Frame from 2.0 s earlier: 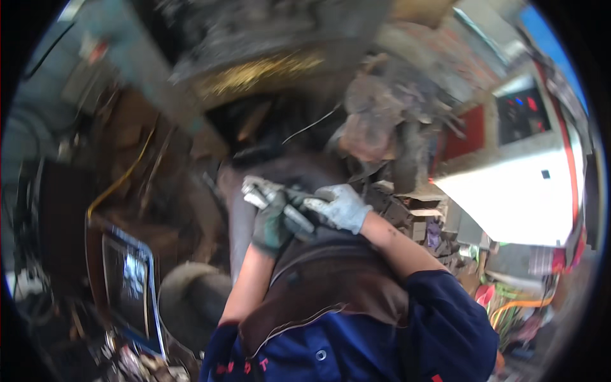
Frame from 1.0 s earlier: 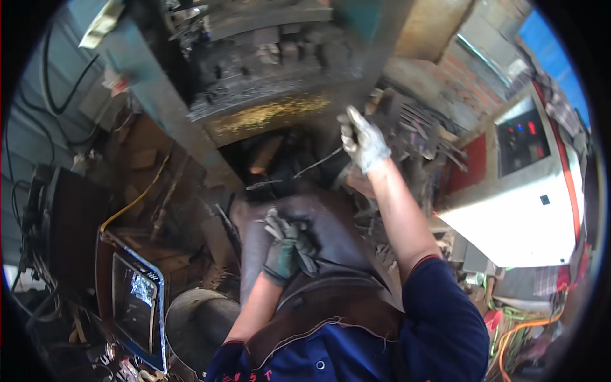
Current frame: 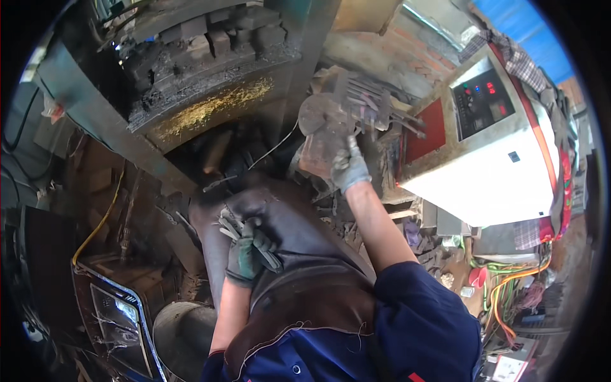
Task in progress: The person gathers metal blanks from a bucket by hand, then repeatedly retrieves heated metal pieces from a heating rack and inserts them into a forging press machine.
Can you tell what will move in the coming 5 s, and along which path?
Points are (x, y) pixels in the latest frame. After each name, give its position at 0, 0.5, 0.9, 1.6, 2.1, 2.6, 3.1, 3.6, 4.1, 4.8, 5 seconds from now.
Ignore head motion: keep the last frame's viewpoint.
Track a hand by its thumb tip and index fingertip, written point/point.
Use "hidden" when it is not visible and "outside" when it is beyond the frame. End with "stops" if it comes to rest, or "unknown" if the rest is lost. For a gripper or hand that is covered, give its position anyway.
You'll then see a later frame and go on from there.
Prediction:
long metal blank: (371, 117) (356, 133) (215, 54) (209, 44) (210, 45) (212, 45) (213, 45) (213, 45) (213, 45) hidden hidden
long metal blank: hidden hidden hidden hidden hidden (260, 238) (305, 177) (358, 138) hidden hidden hidden
left hand: (246, 223)/(259, 223) (251, 225)/(263, 222) (255, 227)/(267, 222) (255, 231)/(267, 223) (255, 232)/(264, 217) (247, 231)/(258, 222) (246, 229)/(260, 227) (248, 227)/(261, 224) (258, 226)/(272, 224) (264, 237)/(271, 230) (262, 246)/(269, 234)
right hand: (349, 135)/(341, 140) (357, 152)/(350, 154) (239, 67)/(228, 74) (226, 42)/(218, 50) (263, 222)/(281, 210) (267, 245)/(279, 239) (321, 198)/(315, 206) (360, 150)/(357, 147) (272, 73)/(267, 89) (168, 240)/(154, 221) (301, 165)/(293, 173)

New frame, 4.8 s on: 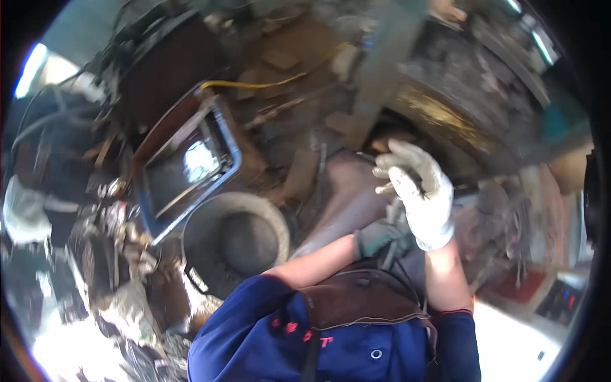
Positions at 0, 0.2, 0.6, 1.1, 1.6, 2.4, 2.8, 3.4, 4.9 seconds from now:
bunch of metal blanks: (394, 229) (381, 223) (388, 227) (391, 226) (391, 222) (384, 218) (384, 224) (383, 223) (376, 222)
long metal blank: hidden hidden (507, 242) (509, 134) (487, 79) (491, 88) (493, 93) (493, 93) hidden
long metal blank: hidden hidden hidden hidden hidden (403, 225) (477, 223) (500, 247) hidden
left hand: (400, 232)/(407, 233) (389, 235)/(401, 233) (399, 223)/(406, 225) (399, 227)/(409, 221) (400, 221)/(410, 219) (395, 220)/(405, 214) (395, 213)/(401, 220) (393, 213)/(400, 220) (382, 218)/(391, 224)
right hand: (394, 172)/(393, 147) (464, 217)/(455, 216) (502, 246)/(494, 244) (505, 160)/(493, 157) (488, 88)/(477, 85) (402, 236)/(407, 241) (468, 246)/(459, 247) (484, 260)/(481, 253) (461, 202)/(455, 195)

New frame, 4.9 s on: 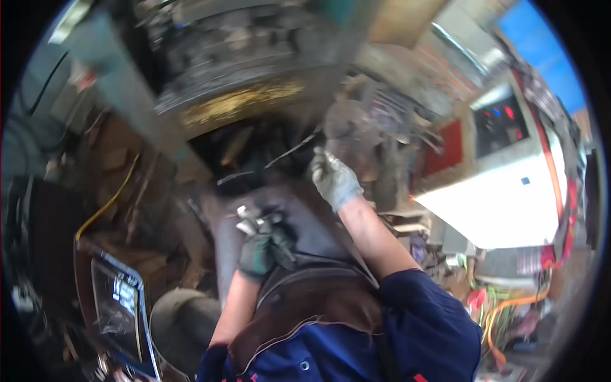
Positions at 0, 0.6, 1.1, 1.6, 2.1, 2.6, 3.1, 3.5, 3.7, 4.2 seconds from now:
bunch of metal blanks: (265, 232) (272, 228) (270, 226) (272, 227) (266, 229) (264, 236) (267, 234) (270, 236) (273, 230) (285, 229)
long metal blank: hidden (363, 117) (258, 30) (253, 28) (254, 32) (255, 36) (255, 36) (255, 36) (262, 34) (100, 214)
long metal blank: hidden hidden hidden hidden hidden (291, 230) (378, 144) hidden hidden hidden
left hand: (268, 225)/(281, 223) (277, 216)/(291, 214) (276, 218)/(290, 213) (279, 221)/(290, 213) (268, 215)/(279, 200) (264, 220)/(278, 216) (265, 214)/(283, 217) (271, 217)/(287, 222) (277, 215)/(293, 216) (283, 221)/(294, 216)
right hand: (328, 151)/(318, 150) (365, 140)/(351, 143) (263, 41)/(253, 45) (274, 37)/(262, 49) (288, 214)/(302, 210) (309, 233)/(304, 240) (376, 156)/(375, 154) (354, 107)/(347, 118) (274, 40)/(263, 58) (154, 195)/(145, 173)

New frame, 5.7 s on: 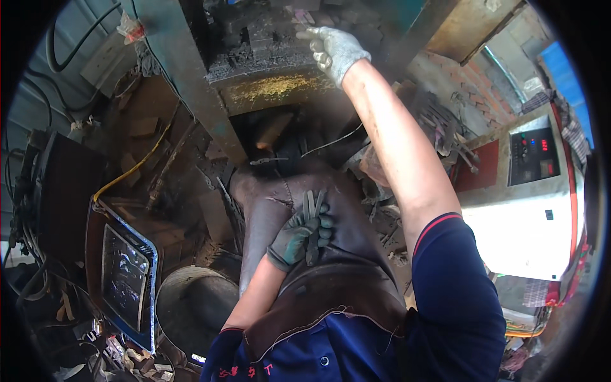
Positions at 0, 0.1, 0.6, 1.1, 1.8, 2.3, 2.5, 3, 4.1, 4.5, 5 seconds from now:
long metal blank: (305, 21) (304, 20) (315, 25) (328, 30) (328, 30) (275, 20) (327, 36) hidden hidden hidden hidden
long metal blank: hidden hidden hidden (443, 147) (434, 144) hidden hidden hidden (316, 37) (307, 32) (298, 20)
long metal blank: hidden hidden hidden (379, 169) (420, 143) hidden hidden hidden hidden hidden hidden
left hand: (316, 223)/(327, 207) (315, 223)/(327, 207) (314, 220)/(326, 207) (304, 211)/(314, 209) (306, 212)/(315, 209) (310, 217)/(323, 206) (319, 214)/(331, 202) (308, 214)/(317, 204) (308, 214)/(320, 207) (308, 211)/(320, 207) (310, 218)/(323, 207)
right hand: (317, 29)/(301, 33) (313, 27)/(298, 31) (326, 122)/(326, 139) (411, 178)/(402, 175) (425, 149)/(417, 150) (309, 25)/(302, 37) (330, 63)/(321, 66) (369, 152)/(360, 154) (324, 52)/(315, 63) (319, 42)/(308, 49) (304, 24)/(297, 28)

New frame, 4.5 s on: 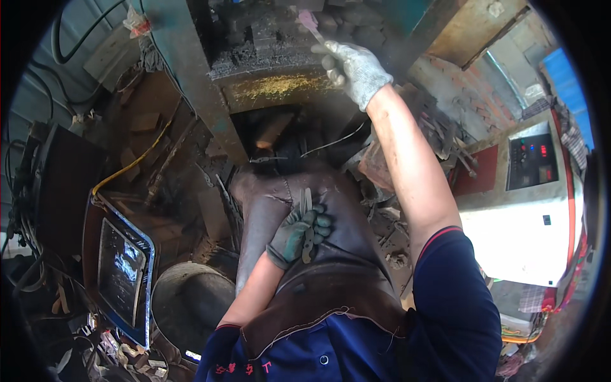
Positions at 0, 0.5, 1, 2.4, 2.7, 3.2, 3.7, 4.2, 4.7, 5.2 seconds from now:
bunch of metal blanks: (307, 223) (308, 222) (310, 221) (308, 215) (314, 216) (322, 220) (306, 214) stops
long metal blank: (314, 31) (305, 18) hidden (309, 25) (309, 25) (232, 86) hidden hidden hidden hidden
long metal blank: hidden hidden hidden (435, 151) (435, 150) (435, 150) (434, 150) (344, 61) (304, 20) (304, 25)
left hand: (310, 211)/(322, 207) (313, 218)/(325, 207) (311, 216)/(326, 205) (308, 210)/(318, 213) (317, 209)/(326, 210) (328, 210)/(337, 210) (309, 210)/(320, 212) (312, 211)/(323, 215) (312, 212)/(323, 215) (306, 212)/(323, 211)
right hand: (326, 42)/(315, 48) (311, 23)/(303, 26) (327, 146)/(326, 155) (433, 160)/(425, 161) (386, 83)/(378, 94) (250, 134)/(246, 125) (410, 145)/(405, 149) (361, 85)/(348, 91) (307, 25)/(298, 28) (316, 143)/(318, 159)

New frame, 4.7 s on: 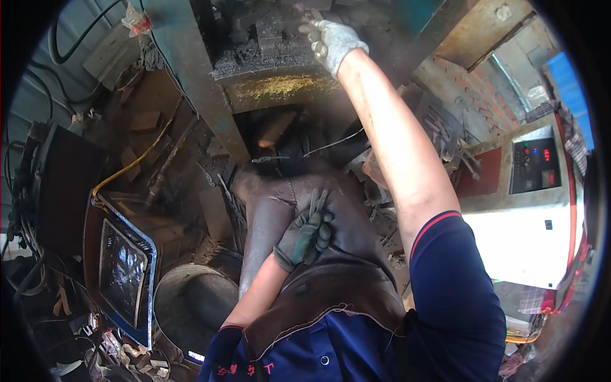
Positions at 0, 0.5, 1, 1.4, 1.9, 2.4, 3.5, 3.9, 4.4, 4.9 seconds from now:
bunch of metal blanks: (314, 220) (311, 220) (306, 219) (307, 220) (312, 219) (301, 227) (312, 221) (311, 221) (308, 221) hidden
long metal blank: (311, 17) (310, 23) (310, 27) (310, 27) (310, 27) (209, 103) hidden hidden hidden hidden
long metal blank: (452, 157) (452, 157) (452, 157) (452, 157) hidden hidden (339, 44) (316, 23) hidden hidden
long metal blank: hidden hidden (401, 167) (416, 156) hidden hidden hidden hidden hidden hidden
left hand: (318, 214)/(330, 217) (313, 214)/(329, 213) (302, 204)/(321, 205) (304, 205)/(322, 207) (314, 205)/(328, 207) (323, 231)/(332, 227) (316, 210)/(333, 210) (318, 216)/(333, 210) (315, 218)/(331, 208) (309, 214)/(334, 219)
right hand: (315, 22)/(305, 25) (325, 144)/(325, 160) (413, 185)/(407, 181) (417, 171)/(414, 164) (383, 86)/(374, 96) (246, 141)/(242, 133) (354, 63)/(341, 68) (319, 22)/(309, 24) (333, 51)/(323, 67) (344, 187)/(340, 199)

